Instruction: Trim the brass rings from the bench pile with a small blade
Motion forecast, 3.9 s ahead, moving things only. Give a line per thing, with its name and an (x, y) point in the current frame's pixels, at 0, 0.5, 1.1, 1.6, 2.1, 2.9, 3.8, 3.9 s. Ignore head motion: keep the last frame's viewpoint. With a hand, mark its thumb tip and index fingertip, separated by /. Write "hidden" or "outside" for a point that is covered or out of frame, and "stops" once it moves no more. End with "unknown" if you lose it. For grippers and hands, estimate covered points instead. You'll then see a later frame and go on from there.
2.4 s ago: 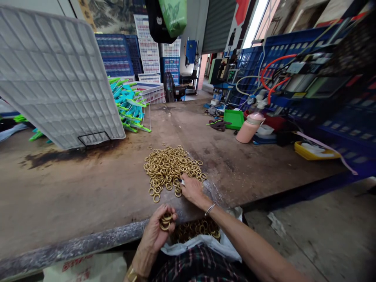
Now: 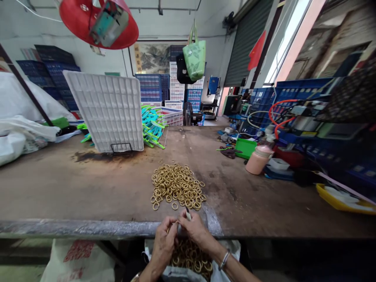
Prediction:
small trimming blade: (188, 214) (176, 220) (170, 231) (175, 233) (172, 240) (176, 226) (169, 238) (174, 231)
brass ring: (177, 222) (167, 225) (164, 233) (168, 233) (168, 238) (166, 240) (164, 240) (168, 247)
left hand: (180, 222)/(180, 227) (166, 226)/(166, 236) (159, 238)/(161, 246) (163, 234)/(164, 243) (167, 234)/(168, 242) (164, 238)/(163, 249) (164, 242)/(161, 256) (165, 246)/(163, 259)
right hand: (178, 218)/(182, 221) (169, 223)/(169, 225) (163, 232)/(164, 236) (172, 234)/(169, 237) (175, 244)/(171, 242) (179, 232)/(175, 229) (175, 242)/(171, 239) (178, 239)/(174, 235)

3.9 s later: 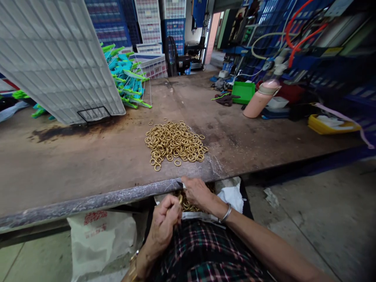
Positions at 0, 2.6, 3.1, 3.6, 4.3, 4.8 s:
small trimming blade: (182, 185) hidden hidden (188, 176) (186, 176) (185, 180)
brass ring: (177, 162) hidden hidden (180, 179) stops

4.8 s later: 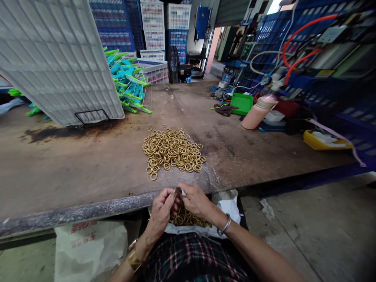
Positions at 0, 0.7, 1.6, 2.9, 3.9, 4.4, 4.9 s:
small trimming blade: (181, 191) (177, 196) (158, 177) (181, 182) (167, 174) (169, 173) (178, 183)
brass ring: (176, 193) (173, 194) (146, 202) hidden hidden hidden hidden
brass ring: (153, 176) (153, 176) (152, 171) (172, 188) (162, 193) (150, 203) hidden
brass ring: hidden hidden hidden hidden hidden (165, 168) (168, 188)
left hand: (176, 192)/(177, 199) (174, 194)/(175, 203) (148, 191)/(147, 195) (169, 191)/(170, 197) (162, 193)/(165, 200) (156, 187)/(156, 191) (166, 187)/(167, 191)
right hand: (183, 194)/(179, 196) (181, 196)/(177, 193) (160, 179)/(159, 173) (173, 183)/(173, 190) (171, 176)/(169, 172) (169, 174)/(168, 174) (170, 187)/(172, 192)

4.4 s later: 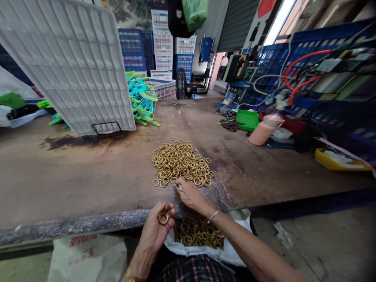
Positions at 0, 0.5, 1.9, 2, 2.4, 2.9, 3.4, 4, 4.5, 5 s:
small trimming blade: (179, 186) (188, 198) (179, 206) (179, 207) (176, 186) (176, 182) (183, 197) (185, 195) (177, 204) (173, 184)
brass ring: (174, 181) (178, 203) (175, 206) (176, 206) (172, 206) (163, 215) hidden hidden hidden hidden
brass ring: hidden hidden hidden hidden hidden (173, 185) (174, 200) (176, 199) (174, 204) (170, 204)
left hand: (167, 201)/(166, 206) (177, 201)/(177, 206) (176, 203)/(176, 210) (176, 203)/(175, 211) (171, 204)/(173, 213) (166, 200)/(165, 203) (174, 199)/(173, 204) (174, 201)/(173, 208) (173, 201)/(172, 209) (168, 203)/(169, 210)
right hand: (179, 187)/(177, 188) (180, 201)/(182, 208) (183, 211)/(177, 208) (183, 210)/(178, 207) (180, 188)/(179, 185) (179, 183)/(177, 182) (176, 197)/(178, 199) (180, 196)/(178, 201) (182, 208)/(176, 206) (177, 187)/(173, 182)

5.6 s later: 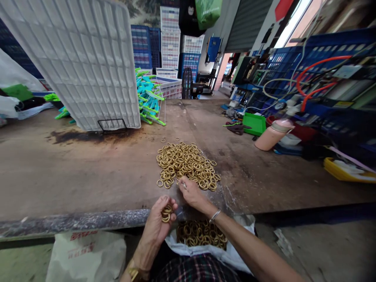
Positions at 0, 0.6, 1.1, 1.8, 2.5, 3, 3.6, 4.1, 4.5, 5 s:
small trimming blade: (183, 184) (192, 191) (189, 190) (191, 185) (183, 198) (181, 180) (185, 179) (195, 185) (193, 189) (195, 189)
brass ring: (178, 183) (183, 194) (183, 195) (182, 193) (180, 196) (177, 198) (172, 203) hidden hidden hidden
brass ring: hidden hidden hidden hidden hidden hidden (182, 181) (187, 193) stops
left hand: (170, 197)/(169, 198) (184, 197)/(180, 199) (184, 194)/(184, 201) (180, 193)/(181, 200) (180, 194)/(180, 200) (176, 195)/(178, 204) (176, 193)/(174, 198) (185, 195)/(187, 197) (186, 194)/(185, 200) (184, 194)/(181, 200)
right hand: (181, 185)/(179, 186) (184, 192)/(185, 196) (183, 191)/(184, 196) (185, 187)/(183, 192) (186, 199)/(183, 198) (186, 183)/(183, 178) (188, 181)/(185, 178) (187, 189)/(187, 193) stops

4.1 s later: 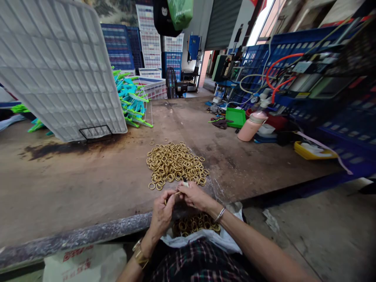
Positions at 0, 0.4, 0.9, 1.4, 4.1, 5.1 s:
small trimming blade: (184, 184) (183, 187) (185, 187) (178, 197) (185, 191) (188, 193)
left hand: (176, 195)/(178, 196) (177, 193)/(176, 200) (174, 194)/(173, 201) (173, 195)/(172, 203) (181, 195)/(181, 198) (183, 192)/(182, 195)
right hand: (178, 189)/(178, 192) (178, 191)/(179, 196) (180, 190)/(178, 195) (181, 201)/(176, 200) (181, 194)/(178, 194) (191, 196)/(185, 194)

